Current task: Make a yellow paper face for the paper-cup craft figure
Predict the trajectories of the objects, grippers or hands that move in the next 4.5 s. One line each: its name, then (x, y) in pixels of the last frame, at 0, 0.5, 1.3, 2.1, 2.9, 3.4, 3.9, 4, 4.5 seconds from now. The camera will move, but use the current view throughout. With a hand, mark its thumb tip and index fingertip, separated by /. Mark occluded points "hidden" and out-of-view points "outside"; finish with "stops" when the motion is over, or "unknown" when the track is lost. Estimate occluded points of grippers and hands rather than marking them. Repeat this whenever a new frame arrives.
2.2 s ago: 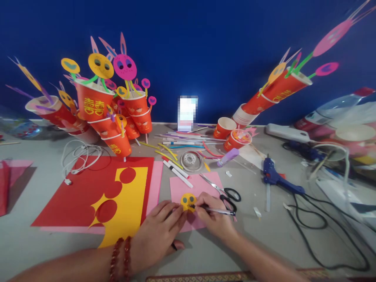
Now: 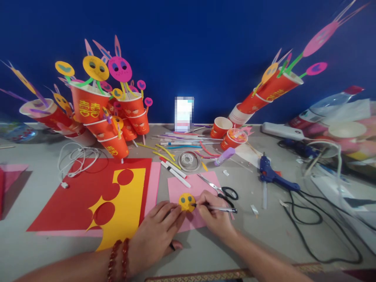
thin pen with black grip: (216, 208) (214, 209) (214, 208) (219, 204) (228, 221) (221, 224) (240, 243) (242, 243) hidden
black pen cap: (172, 247) (172, 247) (172, 247) (172, 247) (173, 218) (191, 219) (207, 248) (209, 250) hidden
left hand: (185, 248)/(185, 214) (184, 248)/(185, 214) (185, 248)/(185, 214) (185, 247)/(186, 213) (177, 216)/(177, 221) (193, 223)/(194, 217) (207, 232)/(214, 216) (209, 232)/(219, 215) (178, 164)/(177, 165)
right hand: (199, 205)/(201, 211) (198, 205)/(201, 211) (199, 205)/(201, 212) (201, 201)/(201, 204) (210, 218)/(204, 218) (210, 229)/(207, 231) (215, 242)/(211, 242) (216, 240)/(213, 240) (208, 203)/(200, 193)

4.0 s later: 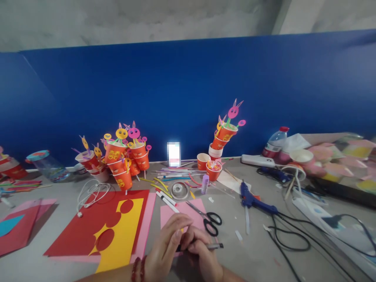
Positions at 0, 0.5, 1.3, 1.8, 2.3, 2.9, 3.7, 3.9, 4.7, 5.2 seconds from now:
white acrylic marker with black tip: (170, 205) (170, 205) (178, 195) (200, 230) (195, 221) (190, 222) (190, 226) stops
left hand: (179, 231)/(190, 223) (165, 187)/(165, 190) (163, 196)/(165, 196) (178, 234)/(173, 245) (166, 241)/(162, 244) (166, 251)/(171, 236) stops
right hand: (190, 248)/(188, 249) (184, 215)/(182, 213) (190, 210)/(190, 205) (182, 230)/(184, 237) (178, 219)/(181, 221) (178, 223)/(179, 224) (179, 224)/(179, 228) stops

